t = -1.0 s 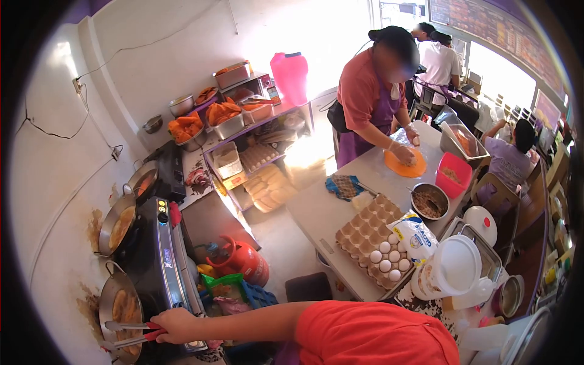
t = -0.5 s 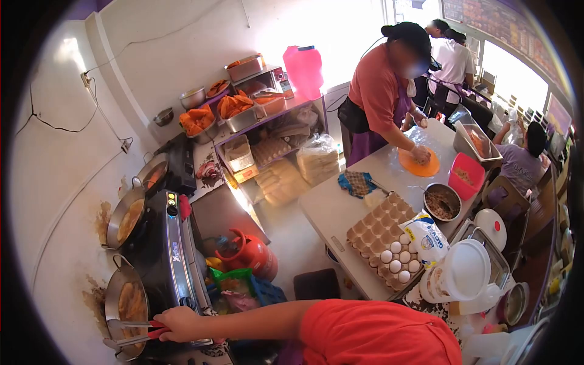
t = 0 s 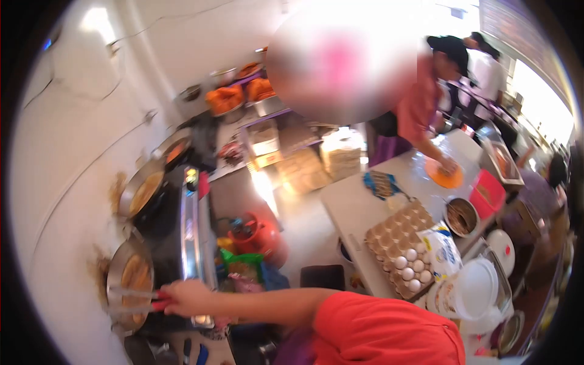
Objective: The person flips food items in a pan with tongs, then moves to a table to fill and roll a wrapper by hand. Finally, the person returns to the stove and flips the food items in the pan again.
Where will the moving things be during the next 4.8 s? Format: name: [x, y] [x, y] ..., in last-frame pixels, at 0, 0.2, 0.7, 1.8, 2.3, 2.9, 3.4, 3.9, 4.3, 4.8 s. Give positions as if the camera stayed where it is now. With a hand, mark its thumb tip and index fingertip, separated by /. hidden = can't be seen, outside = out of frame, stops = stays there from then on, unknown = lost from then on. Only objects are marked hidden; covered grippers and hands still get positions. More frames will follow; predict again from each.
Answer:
metal tongs with red handles: [141, 301] [134, 285] [129, 266] [134, 268] [133, 272] [119, 267] [132, 244] [129, 244] [126, 252] [122, 267]
orange fried empanada: hidden hidden hidden [126, 289] [121, 297] [101, 299] [114, 275] [117, 283] [112, 285] [112, 285]
right hand: [167, 312]/[163, 290] [157, 297]/[151, 266] [150, 255]/[128, 245] [148, 252]/[134, 251] [150, 257]/[138, 250] [135, 253]/[124, 243] [143, 236]/[143, 223] [139, 236]/[140, 223] [138, 244]/[135, 231] [132, 238]/[117, 245]

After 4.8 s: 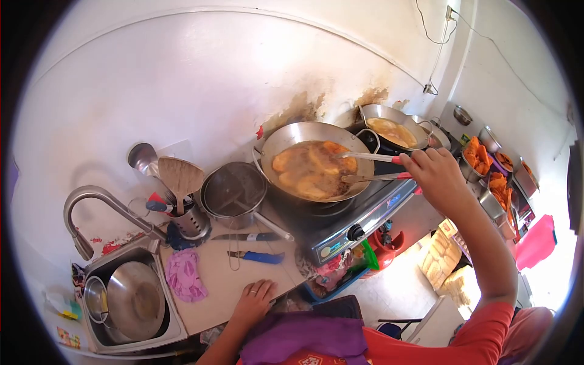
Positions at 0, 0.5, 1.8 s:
right hand: [419, 177]/[405, 159] [409, 168]/[396, 160] [423, 180]/[408, 169]

